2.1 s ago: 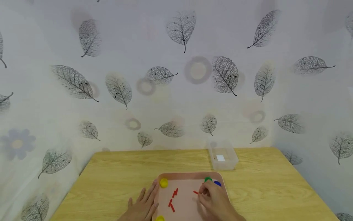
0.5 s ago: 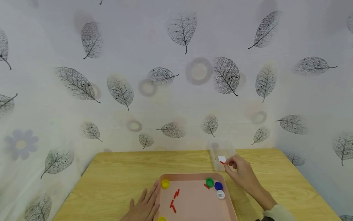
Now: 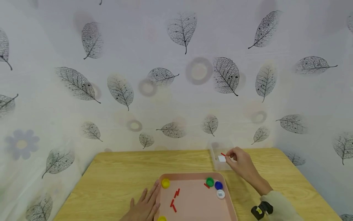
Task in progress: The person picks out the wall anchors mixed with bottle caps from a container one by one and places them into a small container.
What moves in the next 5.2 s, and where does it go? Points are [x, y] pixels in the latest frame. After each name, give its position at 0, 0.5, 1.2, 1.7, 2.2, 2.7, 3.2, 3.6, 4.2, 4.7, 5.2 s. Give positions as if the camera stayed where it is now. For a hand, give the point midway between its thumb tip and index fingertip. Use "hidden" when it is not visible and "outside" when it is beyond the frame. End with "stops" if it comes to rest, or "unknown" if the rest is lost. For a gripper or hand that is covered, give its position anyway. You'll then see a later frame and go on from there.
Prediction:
red wall anchor: [223, 155] [221, 151] [220, 150] [217, 158] stops
right hand: [227, 157] [225, 154] [223, 152] [223, 152] [224, 152] [223, 158] [219, 171] [212, 181] [208, 190] [207, 191] [206, 188]

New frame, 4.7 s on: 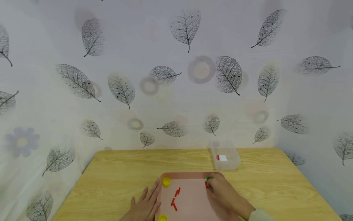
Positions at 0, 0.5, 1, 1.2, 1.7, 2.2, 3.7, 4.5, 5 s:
red wall anchor: [206, 184] [204, 185] [202, 186] [202, 184] [206, 176] [213, 165] [228, 150] [226, 151] [227, 157]
right hand: [208, 190] [208, 186] [205, 186] [204, 186] [209, 180] [216, 170] [230, 154] stops

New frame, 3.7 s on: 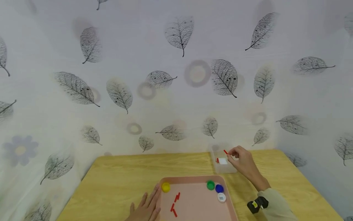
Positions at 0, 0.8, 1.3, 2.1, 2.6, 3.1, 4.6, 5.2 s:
red wall anchor: [226, 152] [224, 154] [226, 159] stops
right hand: [229, 156] [227, 157] [227, 157] [226, 161] [222, 169] [209, 179] [176, 214] [174, 216]

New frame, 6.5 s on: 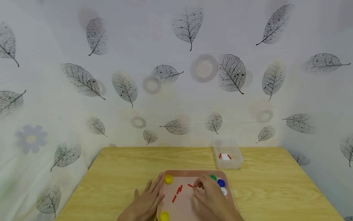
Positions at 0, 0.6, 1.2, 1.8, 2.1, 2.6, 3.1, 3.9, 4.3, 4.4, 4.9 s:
red wall anchor: [191, 185] [204, 167] [218, 154] [226, 152] [228, 151] [228, 153] [228, 153] [222, 157] stops
right hand: [194, 190] [208, 172] [221, 159] [230, 156] [231, 155] [231, 156] [230, 157] [231, 156] [230, 155] [230, 155] [219, 159]

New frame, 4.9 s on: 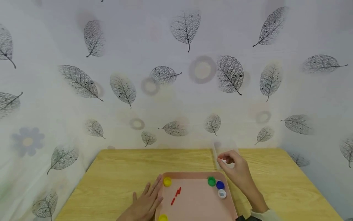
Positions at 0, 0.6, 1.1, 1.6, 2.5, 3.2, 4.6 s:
red wall anchor: [180, 190] [180, 190] [180, 190] [180, 190] [180, 190] [178, 191] [187, 182]
right hand: [218, 160] [197, 173] [187, 183] [184, 189] [179, 192] [178, 191] [185, 184]

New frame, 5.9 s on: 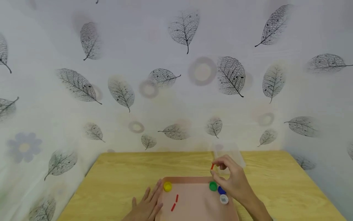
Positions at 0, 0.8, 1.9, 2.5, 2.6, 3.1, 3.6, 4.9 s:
red wall anchor: [212, 166] [232, 154] [231, 155] hidden hidden hidden hidden hidden
right hand: [212, 169] [231, 156] [231, 156] [230, 157] [230, 157] [231, 155] [232, 156] [201, 176]

